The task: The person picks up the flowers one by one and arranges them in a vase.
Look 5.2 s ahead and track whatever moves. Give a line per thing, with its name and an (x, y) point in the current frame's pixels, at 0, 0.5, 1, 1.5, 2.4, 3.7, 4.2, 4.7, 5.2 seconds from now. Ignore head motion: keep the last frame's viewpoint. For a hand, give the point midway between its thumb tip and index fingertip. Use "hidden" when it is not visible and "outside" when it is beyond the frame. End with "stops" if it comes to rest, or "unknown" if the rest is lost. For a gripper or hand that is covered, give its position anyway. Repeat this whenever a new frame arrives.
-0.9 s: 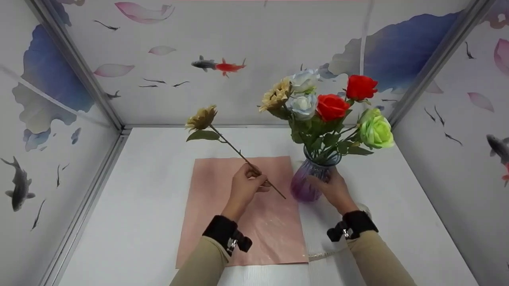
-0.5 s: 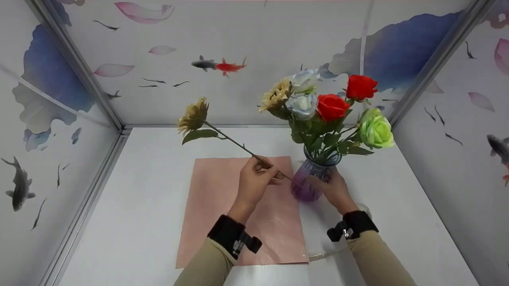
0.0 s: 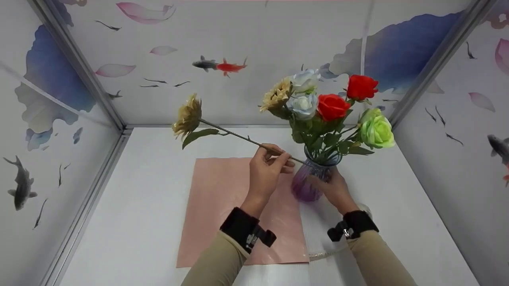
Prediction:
cream artificial sunflower: (189, 118) (211, 105) (235, 104) (254, 110) (250, 120) (275, 119) (289, 126) (293, 130) (295, 130)
left hand: (289, 154) (299, 147) (304, 148) (313, 155) (309, 148) (303, 143) (308, 147) stops

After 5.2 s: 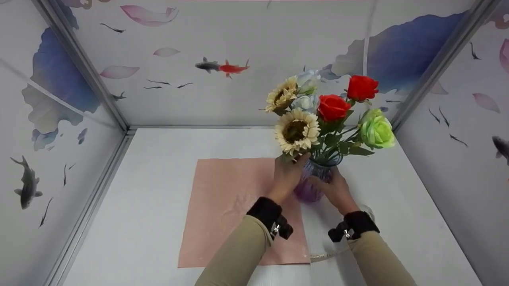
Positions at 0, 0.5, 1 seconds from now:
left hand: (310, 152) (305, 158) (273, 174)

